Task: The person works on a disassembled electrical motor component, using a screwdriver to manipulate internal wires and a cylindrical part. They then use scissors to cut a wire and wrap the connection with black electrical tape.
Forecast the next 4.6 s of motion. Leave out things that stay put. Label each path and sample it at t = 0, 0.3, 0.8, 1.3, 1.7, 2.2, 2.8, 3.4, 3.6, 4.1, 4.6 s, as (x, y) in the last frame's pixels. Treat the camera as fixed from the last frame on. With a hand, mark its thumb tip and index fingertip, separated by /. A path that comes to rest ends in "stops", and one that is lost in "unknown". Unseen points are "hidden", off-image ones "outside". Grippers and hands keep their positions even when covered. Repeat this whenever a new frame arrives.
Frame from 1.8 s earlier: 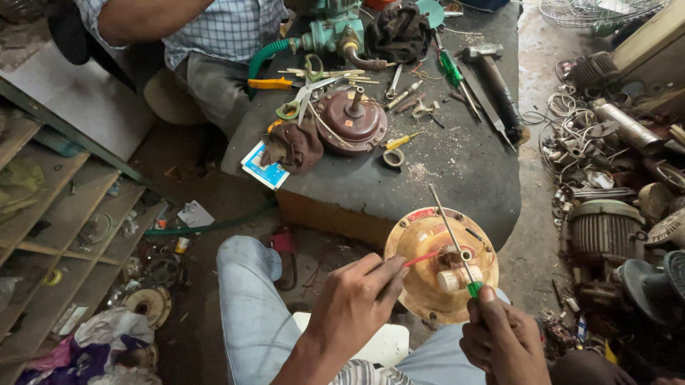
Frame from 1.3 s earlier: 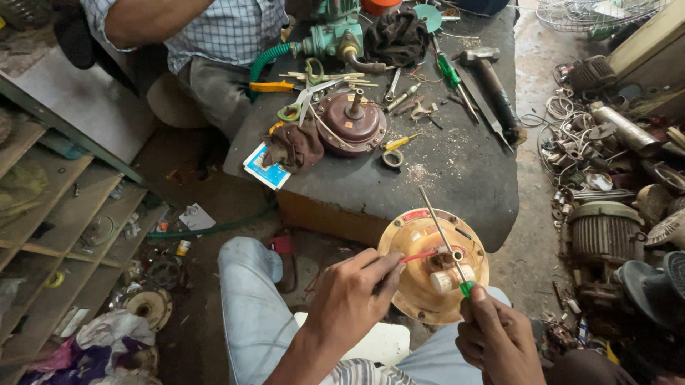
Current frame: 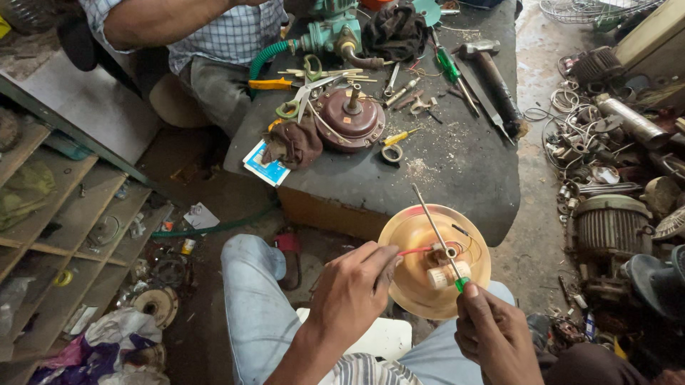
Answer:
long green-handled screwdriver: (447, 251) (447, 252) (443, 252) (442, 253) (441, 253) (440, 255) (438, 255) (436, 259) (433, 260) (433, 263) (422, 263)
red twin test wire: (412, 251) (411, 252) (410, 253) (409, 252) (409, 253) (409, 253) (407, 254) (406, 258) (405, 259) (369, 244) (345, 237)
left hand: (397, 262)/(395, 252) (394, 264)/(394, 252) (394, 264)/(392, 252) (392, 264)/(393, 251) (392, 264)/(393, 250) (390, 265)/(392, 251) (390, 267)/(390, 254) (385, 270)/(390, 255) (381, 273)/(388, 257) (356, 259)/(353, 259) (347, 256)/(354, 257)
right hand: (472, 287)/(465, 318) (471, 288)/(464, 319) (467, 288)/(463, 319) (466, 289)/(462, 320) (463, 287)/(459, 319) (462, 286)/(459, 322) (460, 289)/(456, 320) (458, 292)/(451, 320) (458, 293)/(450, 322) (456, 297)/(447, 325) (438, 300)/(422, 314)

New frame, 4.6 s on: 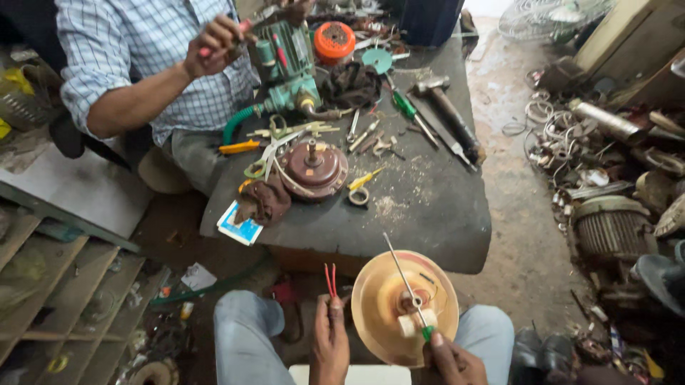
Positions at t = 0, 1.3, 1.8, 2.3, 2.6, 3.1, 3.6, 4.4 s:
cream ceiling fan motor: (405, 307) (416, 303) (421, 235) (428, 196) stops
long green-handled screwdriver: (414, 299) (416, 291) (425, 229) (433, 233) (426, 301) (438, 352) (455, 369) outside
red twin test wire: (332, 284) (346, 285) (331, 298) (324, 306) (335, 308) (364, 276) (381, 291) (388, 317)
left hand: (335, 303)/(343, 303) (346, 309)/(353, 307) (333, 312)/(343, 308) (340, 312)/(343, 316) (340, 314)/(342, 317) (357, 294)/(360, 298) (383, 304)/(377, 298) (384, 323)/(373, 313)
right hand: (435, 336)/(423, 353) (437, 326)/(423, 328) (438, 258)/(430, 278) (438, 259)/(426, 274) (432, 333)/(439, 321) (458, 264)/(455, 255) (422, 226)/(414, 217) (414, 230)/(406, 207)

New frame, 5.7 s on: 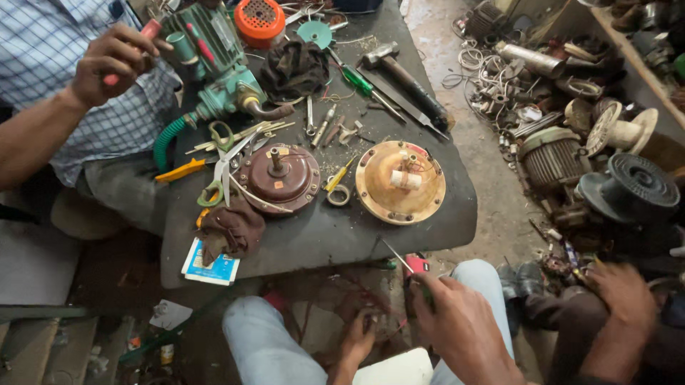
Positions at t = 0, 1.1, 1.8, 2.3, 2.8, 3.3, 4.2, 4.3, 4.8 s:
long green-handled screwdriver: (412, 273) (422, 276) (413, 289) (368, 252) (327, 208) (359, 201) stops
left hand: (375, 317)/(374, 311) (375, 326)/(374, 318) (383, 327)/(382, 316) (365, 313)/(366, 309) (323, 316)/(327, 315) (335, 292)/(341, 285) (358, 251)/(348, 236) (347, 251)/(338, 234) (336, 269)/(330, 252)
right hand: (416, 294)/(417, 281) (425, 309)/(423, 283) (422, 318)/(419, 291) (387, 286)/(387, 258) (346, 263)/(346, 234) (387, 284)/(388, 276) (430, 292)/(433, 288) (420, 293)/(422, 288) (321, 185)/(303, 149)

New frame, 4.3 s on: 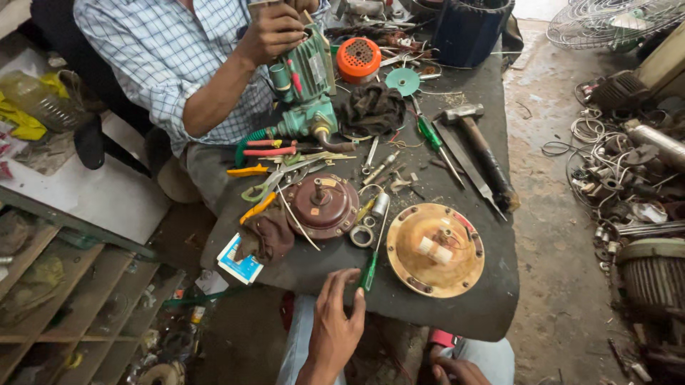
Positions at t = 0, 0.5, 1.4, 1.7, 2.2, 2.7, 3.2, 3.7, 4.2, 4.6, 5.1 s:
small yellow screwdriver: (367, 207) hidden hidden (544, 229) (497, 309) (475, 278) (475, 277) (480, 279) (473, 277) (471, 276) (473, 283)
left hand: (359, 290)/(355, 271) (348, 302)/(348, 284) (392, 310)/(391, 290) (460, 262)/(444, 224) (433, 244)/(457, 232) (427, 256)/(425, 237) (440, 257)/(438, 243) (440, 258)/(439, 251) stops
right hand: (433, 360)/(437, 355) (359, 219)/(353, 183) (397, 183)/(394, 166) (529, 257)/(554, 251) (498, 313)/(499, 303) (478, 282)/(480, 275) (477, 282)/(481, 276) (480, 282)/(485, 277) (479, 276)/(478, 280) (474, 282)/(481, 278) (476, 287)/(486, 275)

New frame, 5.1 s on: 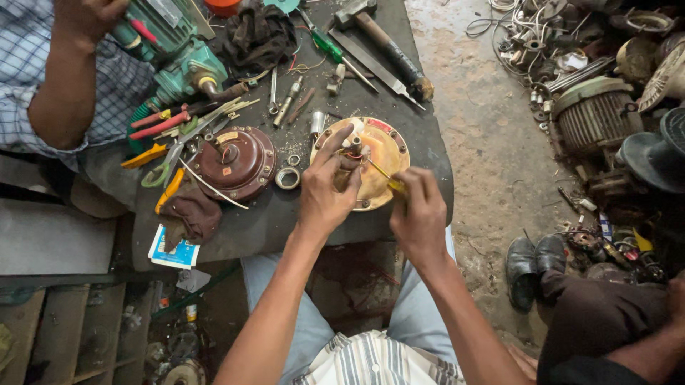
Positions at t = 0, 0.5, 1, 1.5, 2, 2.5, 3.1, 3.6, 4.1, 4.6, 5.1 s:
cream ceiling fan motor: (362, 164) (361, 162) (361, 163) (360, 162) (361, 159) (360, 162) (357, 159) (354, 164) (353, 160) (342, 165) (338, 162)
small yellow screwdriver: (391, 181) (390, 173) (389, 173) (393, 171) (393, 169) (423, 175) (399, 170) (396, 170) (393, 163) (399, 150) (378, 167)
left hand: (358, 169)/(355, 165) (357, 170)/(355, 166) (359, 172)/(355, 170) (358, 170)/(354, 170) (358, 174)/(355, 173) (347, 189)/(346, 172) (351, 170)/(349, 166) (357, 175)/(355, 166) (354, 176)/(356, 167) (352, 175)/(352, 161) (354, 180)/(355, 162)
right hand: (397, 184)/(400, 169) (391, 181)/(400, 164) (396, 177)/(398, 170) (395, 178)/(399, 166) (395, 173)/(400, 164) (405, 170)/(415, 165) (376, 153)/(382, 150) (371, 155)/(378, 164) (369, 162)/(377, 161) (373, 146)/(377, 153) (374, 167)/(371, 141)

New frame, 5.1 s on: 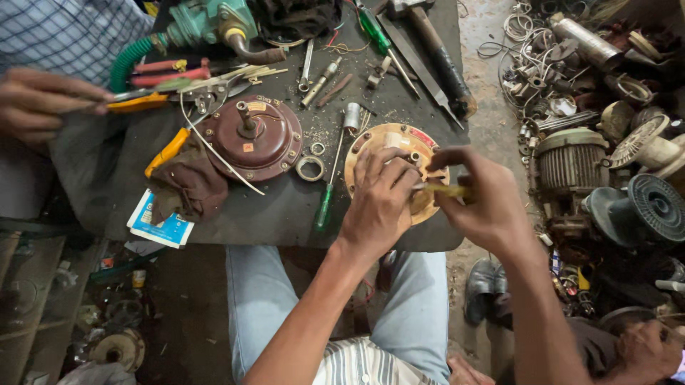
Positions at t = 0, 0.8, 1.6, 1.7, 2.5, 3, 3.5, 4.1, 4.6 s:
cream ceiling fan motor: (397, 172) (404, 173) (403, 173) (408, 174) (411, 182) (401, 186) (405, 183) (409, 181) (409, 179)
small yellow screwdriver: (445, 190) (498, 165) (422, 194) (426, 190) (530, 207) (458, 192) (493, 198) (585, 172) (464, 211)
left hand: (411, 196)/(419, 179) (400, 206)/(417, 191) (406, 214)/(418, 203) (409, 213)/(425, 203) (414, 212)/(424, 200) (401, 219)/(417, 206) (416, 213)/(428, 204) (408, 208)/(417, 201) (410, 212)/(417, 198)
right hand: (441, 189)/(443, 160) (477, 168)/(474, 167) (439, 201)/(437, 187) (427, 199)/(427, 184) (505, 206)/(506, 209) (435, 204)/(434, 200) (464, 197)/(456, 200) (558, 164)/(536, 178) (443, 209)/(437, 206)

